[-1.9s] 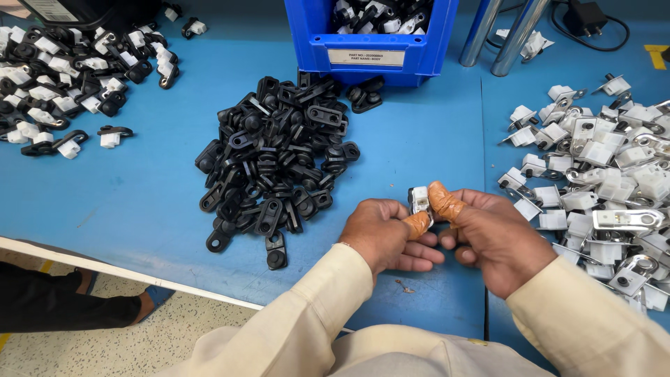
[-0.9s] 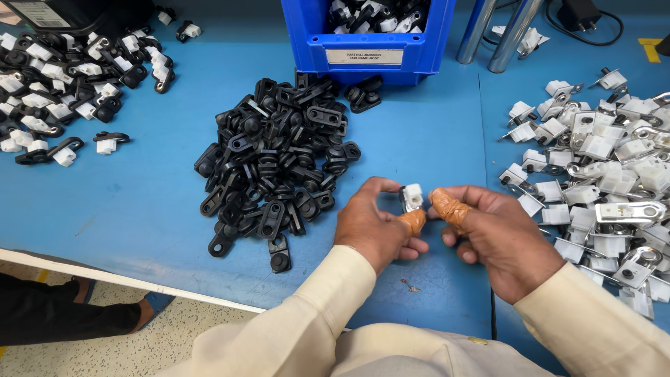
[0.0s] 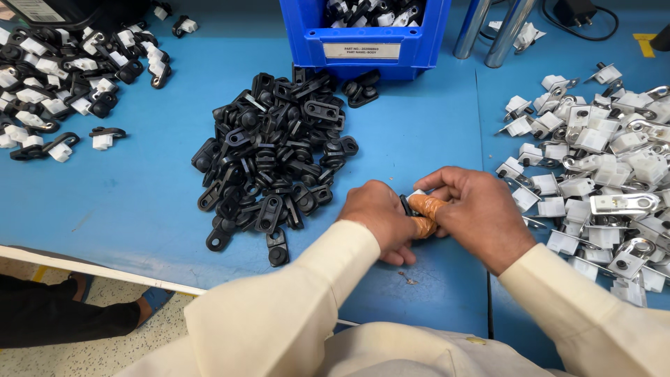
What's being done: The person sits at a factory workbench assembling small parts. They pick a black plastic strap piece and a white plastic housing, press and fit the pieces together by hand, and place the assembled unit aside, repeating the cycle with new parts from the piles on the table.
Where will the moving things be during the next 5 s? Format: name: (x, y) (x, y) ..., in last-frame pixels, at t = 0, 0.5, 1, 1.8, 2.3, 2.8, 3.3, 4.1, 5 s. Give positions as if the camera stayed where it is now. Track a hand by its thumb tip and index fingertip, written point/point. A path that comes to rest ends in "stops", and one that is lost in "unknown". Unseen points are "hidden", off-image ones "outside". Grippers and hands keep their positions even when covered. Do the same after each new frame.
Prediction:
black plastic strap piece: (407, 207) (408, 208) (407, 210) (427, 203) (420, 212) (414, 214) (422, 219) (423, 214) (427, 213)
white housing with metal plate: (417, 199) (416, 204) (408, 205) (420, 200) (422, 212) (420, 214) (423, 215) (427, 214) (430, 213)
left hand: (417, 229)/(405, 232) (414, 217)/(412, 228) (407, 219)/(412, 226) (419, 221)/(422, 228) (425, 231)/(422, 237) (421, 236)/(416, 247) (416, 238)/(419, 240) (430, 233)/(427, 237) (421, 212)/(422, 198)
right hand: (420, 202)/(419, 191) (413, 198)/(416, 191) (431, 187)/(428, 199) (454, 218)/(432, 202) (433, 206)/(432, 220) (435, 213)/(428, 219) (446, 207)/(437, 204) (440, 205)/(434, 216) (452, 208)/(446, 213)

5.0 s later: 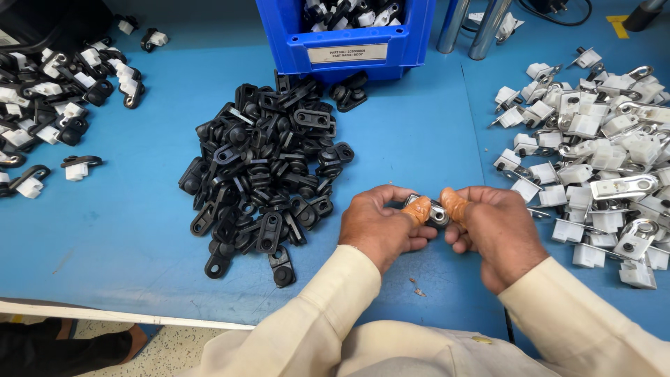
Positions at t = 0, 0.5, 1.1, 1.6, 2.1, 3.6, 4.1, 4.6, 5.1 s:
black plastic strap piece: (425, 210) (425, 207) (429, 202) (435, 217) (433, 209) (434, 222) (428, 217) (424, 212) (425, 219)
white housing with metal plate: (427, 210) (431, 209) (430, 197) (431, 210) (444, 205) hidden (426, 200) (432, 200) (427, 197)
left hand: (420, 210)/(418, 196) (423, 209)/(424, 195) (432, 200)/(439, 180) (437, 214)/(438, 191) (439, 227)/(435, 196) (422, 219)/(415, 205) (408, 211)/(409, 204) (409, 207)/(401, 198) (408, 211)/(396, 211)
right hand: (449, 203)/(443, 208) (450, 214)/(447, 219) (453, 216)/(446, 217) (456, 212)/(452, 224) (458, 219)/(446, 202) (426, 210)/(426, 198) (438, 205)/(423, 189) (442, 210)/(440, 186) (432, 211)/(433, 184)

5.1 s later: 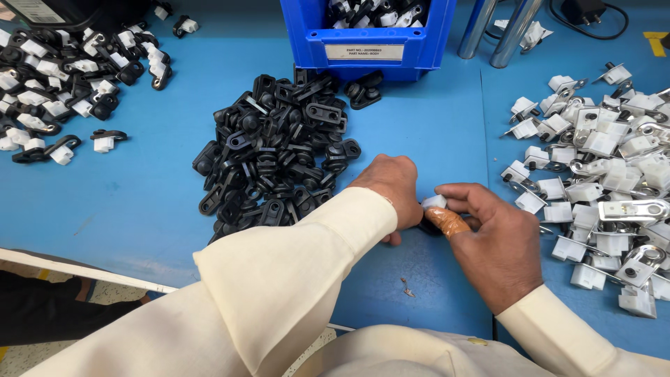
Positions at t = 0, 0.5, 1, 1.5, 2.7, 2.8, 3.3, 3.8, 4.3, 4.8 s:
black plastic strap piece: (428, 223) (423, 212) hidden hidden (419, 210) (419, 211) (418, 213) (414, 207) (403, 198) (424, 203)
white housing with metal plate: (433, 202) (427, 204) (423, 212) hidden (417, 193) (415, 193) (423, 199) (421, 196) (409, 191) (425, 194)
left hand: (412, 213)/(400, 213) (403, 208)/(400, 222) (402, 209)/(402, 223) (406, 219)/(395, 207) (401, 204)/(409, 202) (400, 208)/(410, 208) (407, 221)/(409, 206) (413, 218)/(414, 216) (411, 212)/(392, 186) (430, 217)/(422, 186)
right hand: (436, 216)/(440, 189) (437, 218)/(433, 193) (438, 222)/(423, 201) (423, 213)/(418, 194) (434, 194)/(414, 177) (431, 193)/(413, 177) (418, 193)/(419, 193) (426, 197)/(420, 189) (433, 184)/(425, 199) (441, 190)/(437, 206)

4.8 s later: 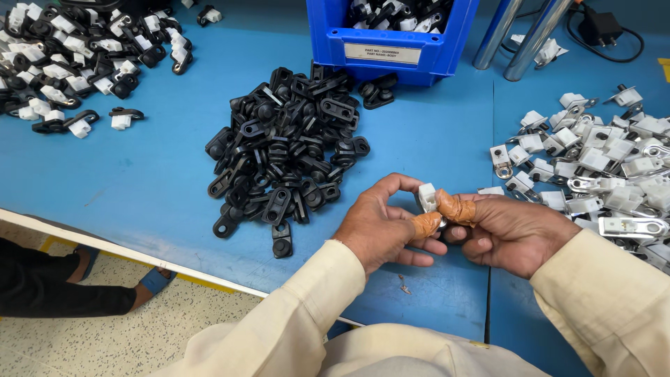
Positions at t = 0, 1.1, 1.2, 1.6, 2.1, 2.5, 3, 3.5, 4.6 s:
black plastic strap piece: (426, 207) (418, 197) (420, 197) (420, 196) (418, 190) (417, 190) (426, 204) (434, 202) (443, 189)
white housing with metal plate: (428, 199) (419, 187) (420, 188) (418, 191) (417, 186) (417, 187) (427, 201) (434, 201) (444, 190)
left hand: (431, 221)/(426, 191) (425, 205)/(415, 181) (427, 206)/(416, 182) (425, 206)/(412, 185) (424, 200)/(406, 180) (422, 202)/(405, 181) (421, 203)/(415, 187) (425, 204)/(425, 195) (439, 203)/(431, 199)
right hand: (445, 196)/(439, 212) (444, 201)/(431, 203) (445, 197)/(434, 207) (449, 199)/(436, 199) (447, 192)/(434, 196) (441, 193)/(436, 199) (454, 205)/(445, 202) (463, 187)/(449, 199) (473, 192)/(460, 201)

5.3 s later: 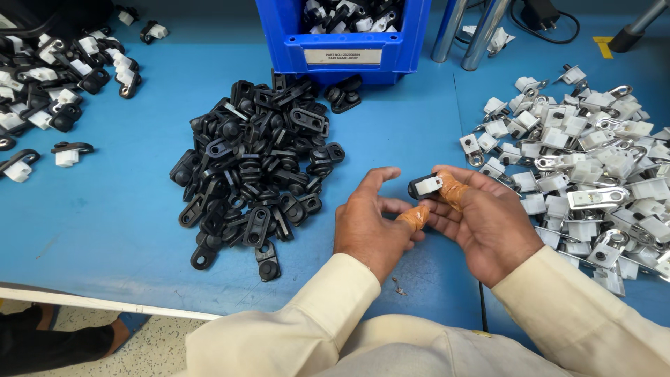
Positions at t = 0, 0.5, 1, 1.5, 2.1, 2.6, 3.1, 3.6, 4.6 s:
black plastic strap piece: (425, 187) (404, 185) (384, 190) hidden hidden hidden hidden hidden hidden
white housing with metal plate: (429, 185) (410, 178) (380, 183) hidden hidden hidden hidden hidden hidden
black plastic strap piece: (309, 120) (309, 120) (309, 120) (326, 110) (343, 100) (399, 189) (401, 208) (409, 210) (412, 216)
white housing with metal plate: hidden hidden hidden hidden (471, 172) (444, 173) (439, 179) (432, 191) (418, 202)
left hand: (421, 214)/(400, 175) (402, 206)/(392, 176) (372, 201)/(367, 184) (314, 116)/(319, 105) (331, 119)/(327, 108) (399, 197)/(394, 196) (398, 212)/(392, 186) (401, 207)/(388, 203) (393, 196)/(396, 212)
right hand: (447, 185)/(435, 174) (435, 174)/(420, 173) (395, 165)/(388, 173) (451, 185)/(449, 173) (463, 186)/(475, 163) (442, 188)/(448, 159) (439, 191)/(444, 165) (438, 201)/(441, 179) (430, 215)/(423, 190)

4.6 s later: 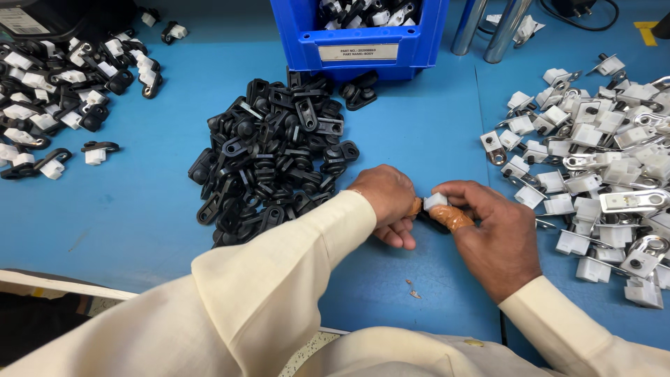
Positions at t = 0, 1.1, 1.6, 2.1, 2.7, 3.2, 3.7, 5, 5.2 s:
black plastic strap piece: (429, 215) (429, 220) (425, 210) (427, 212) (424, 215) (424, 215) (423, 211) (427, 199) (415, 194)
white housing with metal plate: (435, 201) (429, 199) (431, 196) (432, 194) (429, 194) (431, 202) (430, 205) (431, 194) (414, 187)
left hand: (409, 194)/(413, 210) (405, 196)/(418, 201) (413, 222)/(410, 218) (426, 218)/(412, 225) (406, 208)/(415, 210) (410, 220)/(412, 220) (423, 210)/(419, 219) (426, 213)/(421, 182) (418, 199)/(409, 174)
right hand: (448, 214)/(441, 188) (424, 209)/(434, 192) (436, 205)/(433, 184) (441, 204)/(430, 189) (435, 201)/(431, 184) (430, 199)/(430, 198) (433, 198)/(432, 196) (456, 205)/(444, 191) (448, 217)/(438, 194)

